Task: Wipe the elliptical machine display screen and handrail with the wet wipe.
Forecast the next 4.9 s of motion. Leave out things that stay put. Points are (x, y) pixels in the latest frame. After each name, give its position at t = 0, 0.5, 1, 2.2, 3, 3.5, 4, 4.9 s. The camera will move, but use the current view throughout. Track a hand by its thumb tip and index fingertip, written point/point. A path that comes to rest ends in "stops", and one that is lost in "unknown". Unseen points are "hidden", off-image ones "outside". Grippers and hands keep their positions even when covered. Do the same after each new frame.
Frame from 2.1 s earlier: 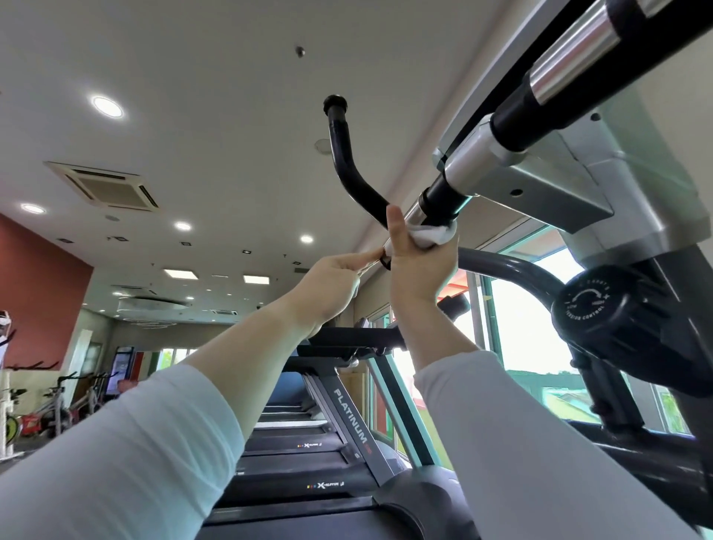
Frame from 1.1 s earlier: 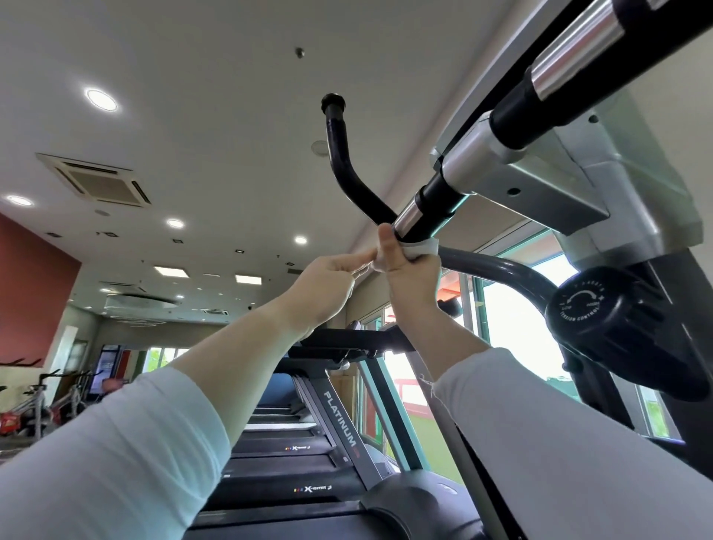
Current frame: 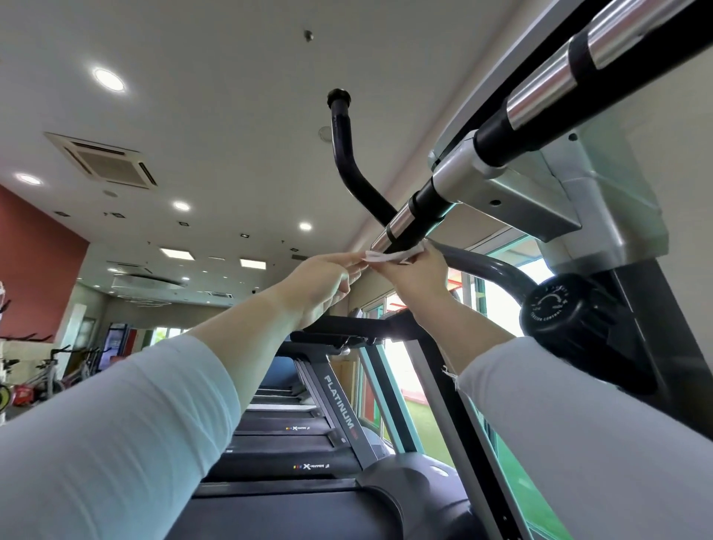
white wet wipe: (394, 255) (401, 245) (407, 238) (453, 242) (563, 156) (559, 154) (599, 81) (579, 98)
left hand: (335, 296)/(371, 261) (345, 296)/(374, 259) (347, 298)/(374, 260) (371, 263)/(395, 217) (436, 175)/(485, 125) (449, 153)/(495, 120) (466, 136)/(535, 97) (463, 146)/(514, 108)
right hand: (366, 256)/(389, 247) (377, 236)/(395, 236) (382, 229)/(402, 226) (426, 220)/(440, 226) (488, 130)/(556, 94) (520, 167)/(532, 99) (558, 73)/(623, 31) (548, 75)/(572, 60)

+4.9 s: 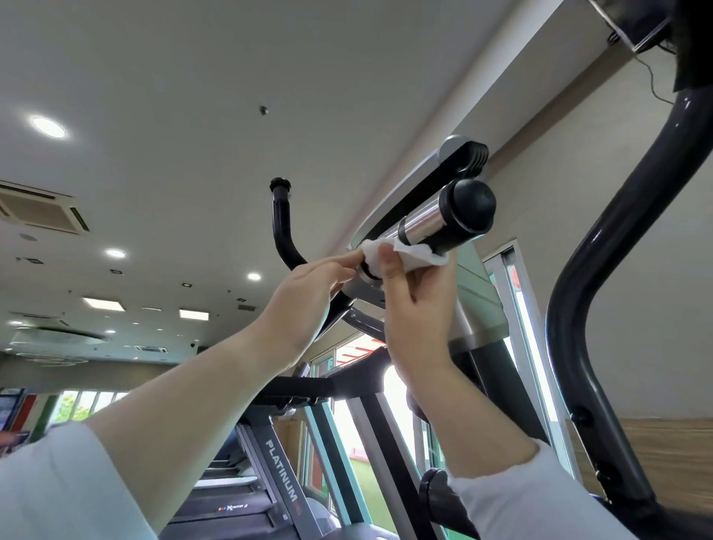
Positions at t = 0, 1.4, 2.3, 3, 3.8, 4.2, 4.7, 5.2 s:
white wet wipe: (407, 256) (438, 237) (477, 222) (474, 199) (461, 254) (335, 364) (225, 487) (139, 536)
left hand: (346, 271)/(374, 253) (345, 274)/(378, 251) (346, 271)/(377, 251) (347, 275)/(378, 252) (345, 284)/(370, 258) (268, 384)/(292, 360) unknown
right hand: (385, 245)/(404, 230) (398, 222)/(422, 212) (456, 184)/(436, 202) (476, 155)/(451, 182) (503, 211)/(447, 211) (324, 342)/(333, 302) (216, 492)/(193, 495) outside

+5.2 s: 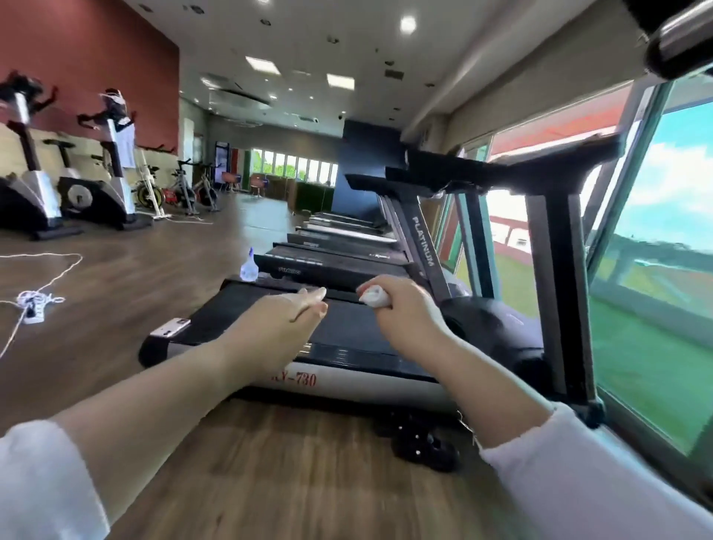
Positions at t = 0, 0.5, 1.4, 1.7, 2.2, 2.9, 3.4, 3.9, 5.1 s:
white wet wipe: (374, 296) (256, 99) hidden hidden hidden hidden hidden hidden hidden
left hand: (324, 299)/(330, 283) (172, 71)/(194, 78) unknown
right hand: (379, 306)/(351, 294) (264, 110)/(232, 88) unknown

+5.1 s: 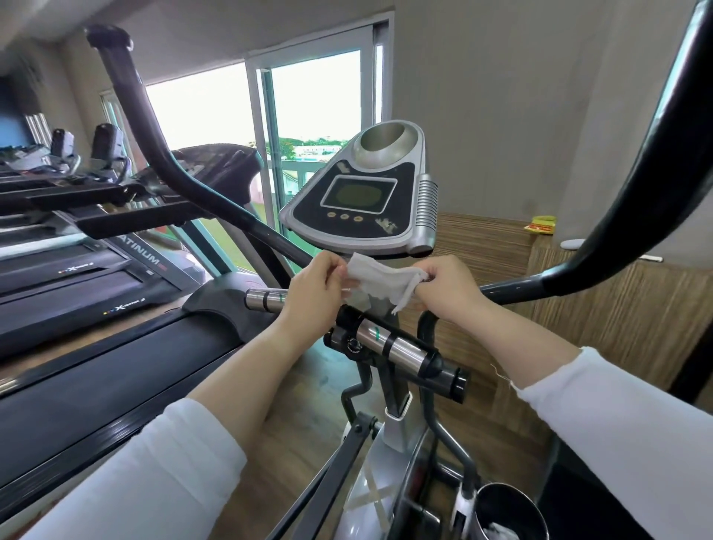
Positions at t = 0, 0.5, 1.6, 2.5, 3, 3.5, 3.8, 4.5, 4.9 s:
white wet wipe: (383, 279) (369, 320) (356, 316) (377, 327) (339, 309) (350, 323) (359, 328) (379, 338) (353, 324)
left hand: (338, 268)/(345, 277) (346, 298)/(344, 318) (314, 314)/(327, 286) (314, 311)/(327, 286) stops
right hand: (418, 288)/(403, 291) (401, 318)/(371, 321) (330, 340)/(357, 337) (370, 311)/(373, 320) (327, 318)/(341, 303) (353, 342)/(359, 329) (350, 337)/(365, 328) (388, 354)/(392, 339) (361, 333)/(363, 329)

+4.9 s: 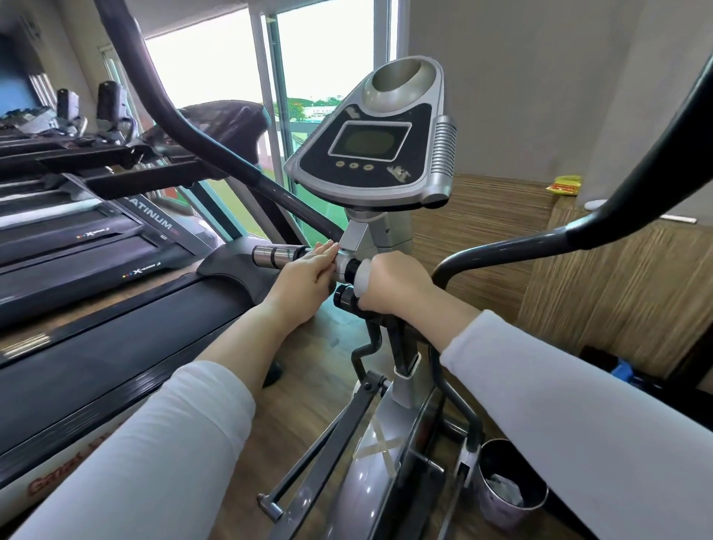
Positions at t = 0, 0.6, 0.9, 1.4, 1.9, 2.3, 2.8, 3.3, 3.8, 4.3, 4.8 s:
white wet wipe: (362, 279) (417, 309) (420, 308) (423, 310) (407, 303) (354, 274) (335, 268) (301, 267) (292, 259) (278, 259) (267, 257)
left hand: (327, 265)/(334, 241) (328, 266)/(334, 242) (330, 265)/(335, 242) (331, 264)/(334, 240) (333, 263)/(337, 241) (326, 265)/(334, 239) (266, 258)/(268, 236) (244, 267)/(244, 247) (247, 260)/(248, 246) stops
right hand: (370, 288)/(372, 284) (422, 333)/(431, 320) (412, 332)/(415, 327) (423, 339)/(425, 326) (416, 316)/(413, 302) (361, 282)/(362, 276) (357, 291)/(360, 253) (313, 264)/(315, 244) (307, 269)/(307, 266) (303, 266)/(298, 265) (280, 266)/(285, 263)

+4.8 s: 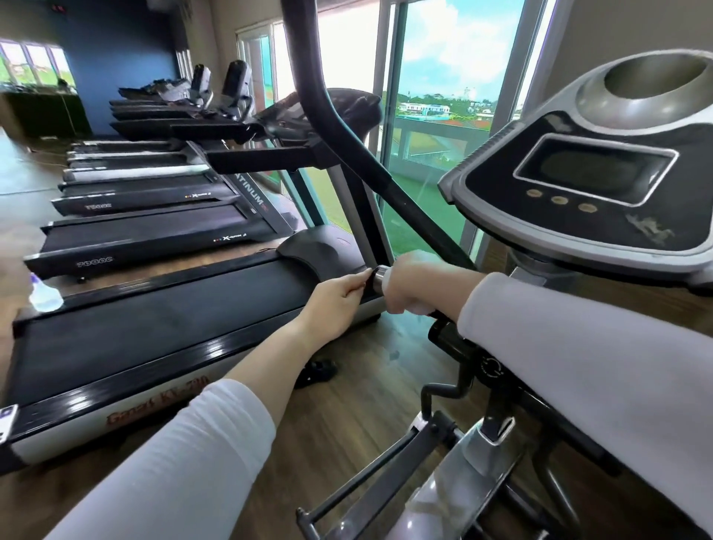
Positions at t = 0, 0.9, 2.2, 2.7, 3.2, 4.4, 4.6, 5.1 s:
white wet wipe: (388, 284) (397, 286) (389, 284) (402, 291) (389, 283) (439, 307) (423, 297) (460, 329)
left hand: (359, 285)/(370, 270) (352, 292)/(374, 276) (355, 285)/(371, 265) (351, 296)/(374, 267) (368, 291)/(375, 268) (368, 288)/(377, 265) (379, 284)/(389, 258) (415, 301)/(427, 273)
right hand: (402, 299)/(406, 296) (380, 298)/(389, 304) (402, 303)/(413, 300) (396, 300)/(400, 294) (407, 292)/(412, 295) (406, 308)/(423, 307) (438, 310)/(437, 307) (483, 331)/(467, 269)

